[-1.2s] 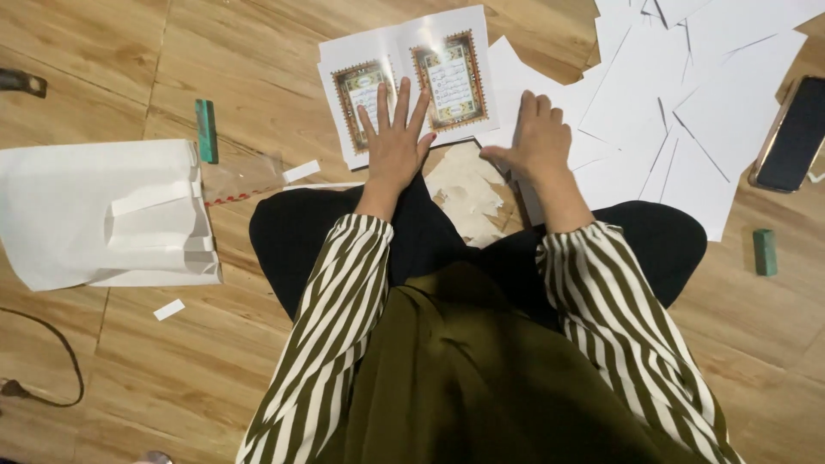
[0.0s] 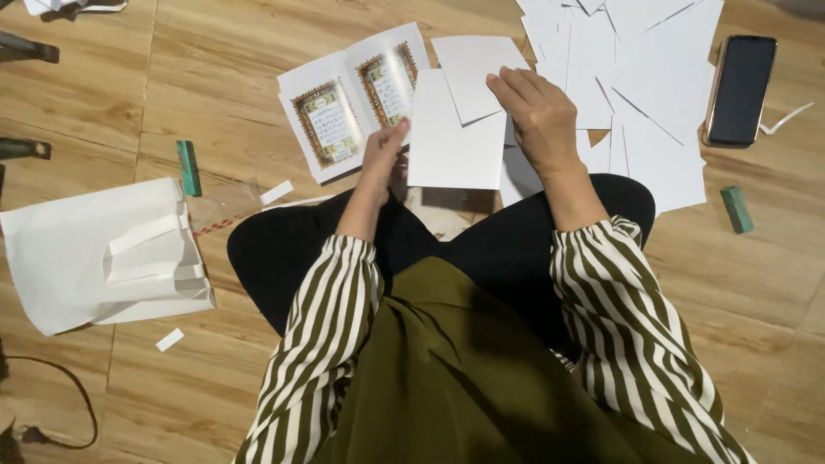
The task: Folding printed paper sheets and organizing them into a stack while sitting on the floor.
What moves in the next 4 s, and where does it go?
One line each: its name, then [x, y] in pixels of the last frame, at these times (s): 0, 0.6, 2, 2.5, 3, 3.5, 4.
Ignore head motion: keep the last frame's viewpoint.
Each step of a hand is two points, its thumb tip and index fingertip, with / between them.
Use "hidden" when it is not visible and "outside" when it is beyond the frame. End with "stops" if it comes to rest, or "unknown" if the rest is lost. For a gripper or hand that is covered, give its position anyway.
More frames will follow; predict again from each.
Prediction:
folded printed sheet: [455, 135] [445, 145] [431, 120] [353, 93] stops
folded printed sheet: [480, 75] [484, 83] [481, 38] [481, 38] [499, 52] [413, 71] [414, 93]
left hand: [406, 121]/[406, 129] [419, 147]/[418, 147] [369, 150]/[359, 149] [385, 140]/[366, 95] [392, 144]/[377, 105] [426, 100]/[419, 87] [417, 122]/[412, 114]
right hand: [525, 85]/[495, 81] [528, 131]/[493, 114] [521, 119]/[515, 116] [441, 91]/[439, 80] [505, 95]/[506, 77] [430, 114]/[429, 108] [437, 127]/[434, 113]

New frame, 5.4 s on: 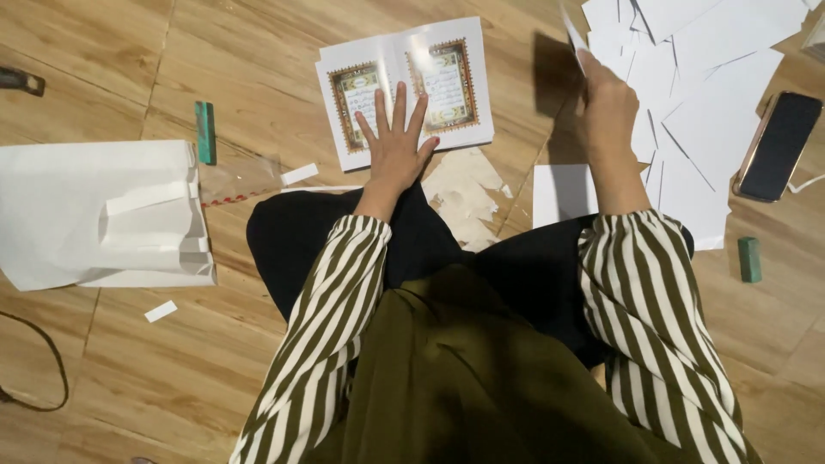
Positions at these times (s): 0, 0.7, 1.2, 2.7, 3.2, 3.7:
stack of open printed sheets: [406, 95] [406, 95] [406, 95] [406, 95] [401, 96] [408, 57]
folded printed sheet: [575, 43] [458, 145] [511, 141] [393, 82] [386, 79] hidden
left hand: [437, 138]/[424, 96] [434, 143]/[427, 139] [475, 149]/[454, 143] [335, 108]/[322, 105] [355, 112]/[328, 105] [349, 104]/[328, 79]
right hand: [586, 99]/[574, 69] [472, 217]/[454, 148] [474, 171]/[471, 140] [492, 83]/[486, 77] [452, 101]/[485, 88] [477, 97]/[493, 70]

